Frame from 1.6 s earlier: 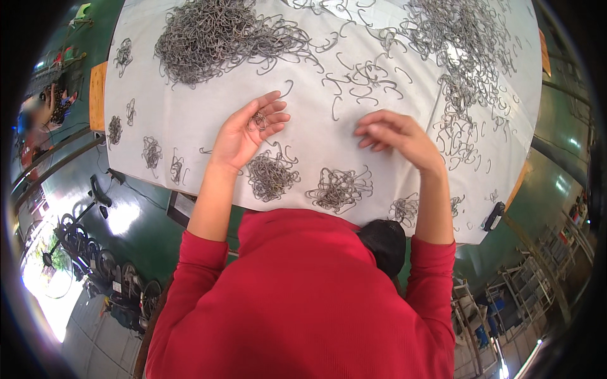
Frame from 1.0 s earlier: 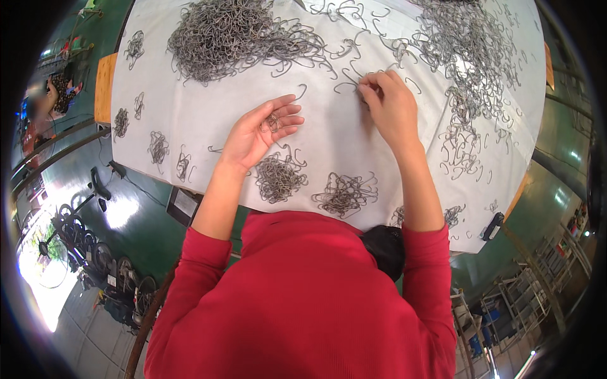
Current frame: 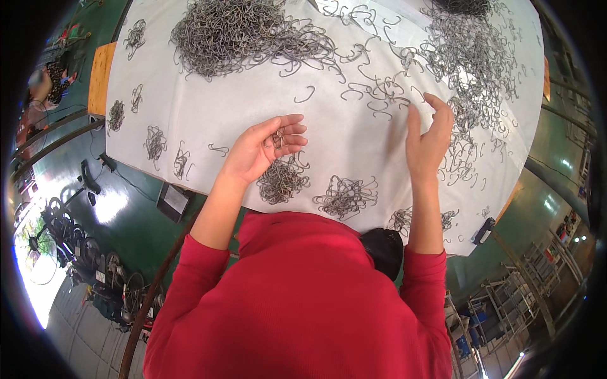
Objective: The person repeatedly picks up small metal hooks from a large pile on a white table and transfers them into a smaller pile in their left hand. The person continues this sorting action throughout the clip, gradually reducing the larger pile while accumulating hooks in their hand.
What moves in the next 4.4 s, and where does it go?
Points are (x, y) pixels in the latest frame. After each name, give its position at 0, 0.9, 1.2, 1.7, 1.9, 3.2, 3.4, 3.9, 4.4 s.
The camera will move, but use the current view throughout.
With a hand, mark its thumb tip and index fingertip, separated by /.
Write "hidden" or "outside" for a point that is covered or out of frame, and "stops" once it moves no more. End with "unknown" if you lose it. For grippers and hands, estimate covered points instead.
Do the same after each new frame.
handful of small metal hooks: (278, 138) (272, 133) stops
cluster of loose metal hooks: (384, 93) (382, 88) (281, 24) hidden hidden hidden hidden hidden hidden
cluster of loose metal hooks: hidden hidden (417, 56) (425, 53) (385, 42) (382, 57) stops
left hand: (274, 118)/(297, 116) (268, 115)/(290, 113) (264, 116)/(286, 112) stops
right hand: (406, 108)/(420, 96) (372, 95)/(408, 77) (264, 44)/(285, 11) (408, 54)/(432, 44) (347, 79)/(366, 50) (439, 54)/(442, 48) (412, 119)/(411, 114) (412, 50)/(413, 51) (403, 44)/(407, 46)

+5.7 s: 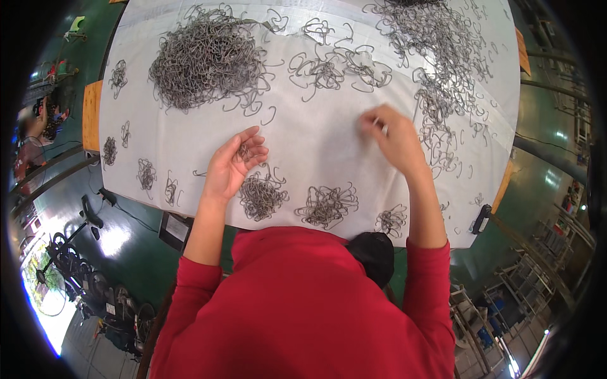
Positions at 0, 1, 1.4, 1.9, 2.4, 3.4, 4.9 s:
handful of small metal hooks: (243, 153) (243, 152) (268, 152) (225, 89) (253, 139) (285, 142) (261, 144)
left hand: (235, 138)/(254, 129) (235, 139)/(255, 131) (262, 134)/(282, 129) (220, 73)/(239, 65) (245, 123)/(268, 115) (280, 121)/(303, 122) (255, 127)/(275, 123)
right hand: (368, 127)/(366, 123) (364, 84)/(346, 67) (367, 95)/(350, 81) (344, 84)/(328, 71) (349, 100)/(339, 89) (336, 130)/(338, 111) (350, 149)/(357, 121)

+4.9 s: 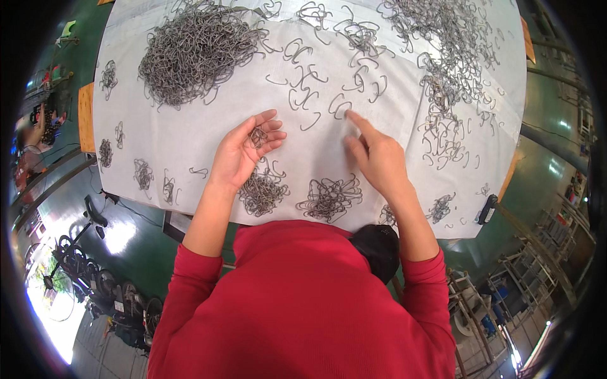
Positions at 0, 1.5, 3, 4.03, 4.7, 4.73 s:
left hand: (251, 120)/(273, 114) (251, 120)/(273, 116) (252, 121)/(275, 117) (251, 121)/(276, 116) (258, 119)/(283, 114) (261, 118)/(286, 114)
right hand: (353, 139)/(359, 109) (342, 86)/(348, 59) (333, 40)/(338, 20) (376, 47)/(372, 41) (361, 57)/(366, 56) (360, 59)/(364, 57)

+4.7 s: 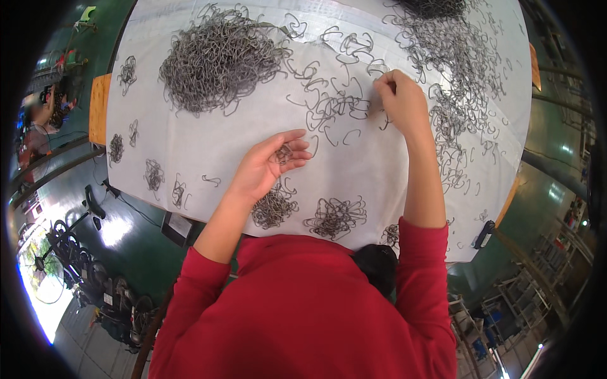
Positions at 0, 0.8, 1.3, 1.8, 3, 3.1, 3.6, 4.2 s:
handful of small metal hooks: (284, 153) (284, 165) (298, 166) (245, 160) (247, 158) (246, 157) (240, 152) (237, 153)
cluster of loose metal hooks: (334, 102) (334, 102) (334, 102) (334, 102) (275, 59) (253, 43) hidden hidden
left hand: (277, 136)/(301, 133) (274, 145)/(294, 147) (293, 139)/(318, 145) (237, 140)/(260, 139) (237, 138)/(260, 136) (235, 139)/(257, 137) (233, 133)/(252, 128) (230, 134)/(249, 128)
right hand: (375, 86)/(378, 85) (369, 123)/(372, 118) (351, 148)/(352, 142) (344, 145)/(390, 109) (253, 81)/(286, 34) (233, 58)/(264, 14) (472, 163)/(490, 165) (343, 65)/(377, 46)

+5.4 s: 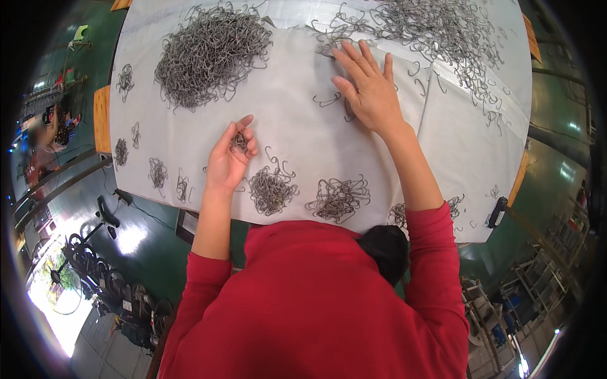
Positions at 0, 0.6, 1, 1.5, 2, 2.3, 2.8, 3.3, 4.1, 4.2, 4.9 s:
cluster of loose metal hooks: (349, 71) (338, 113) (345, 109) (340, 106) (340, 106) (340, 106) (340, 106) (343, 86) (344, 92) stops
right hand: (335, 81)/(338, 52) (333, 158)/(336, 119) (338, 161)/(347, 121) (380, 143)/(384, 133) (381, 100)/(385, 101) (359, 177)/(359, 170) (392, 107)/(409, 86) (349, 89)/(356, 86) (394, 60)/(389, 49) (417, 53)/(414, 43) (355, 141)/(357, 141)

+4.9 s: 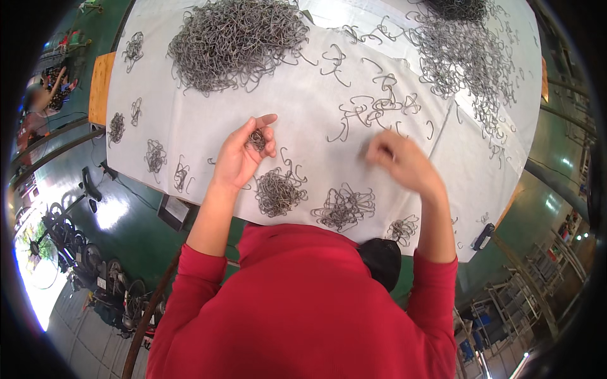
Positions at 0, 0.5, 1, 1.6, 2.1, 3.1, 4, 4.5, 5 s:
handful of small metal hooks: (257, 139) (264, 144) (286, 135) (287, 135) (287, 134) (319, 157) (298, 147) (284, 152) (285, 144)
single metal hook: hidden hidden hidden hidden hidden hidden (395, 110) (397, 141) hidden
left hand: (249, 120)/(274, 119) (259, 123)/(280, 122) (280, 113)/(302, 117) (283, 114)/(304, 118) (281, 113)/(303, 117) (321, 133)/(342, 142) (294, 121)/(302, 138) (285, 126)/(290, 142) (283, 120)/(291, 134)
right hand: (372, 156)/(373, 155) (345, 86)/(352, 84) (372, 74)/(368, 66) (408, 118)/(397, 103) (381, 121)/(382, 115) (397, 131)/(397, 130) (398, 113)/(401, 109) (405, 141)/(404, 147) (376, 180)/(375, 177)

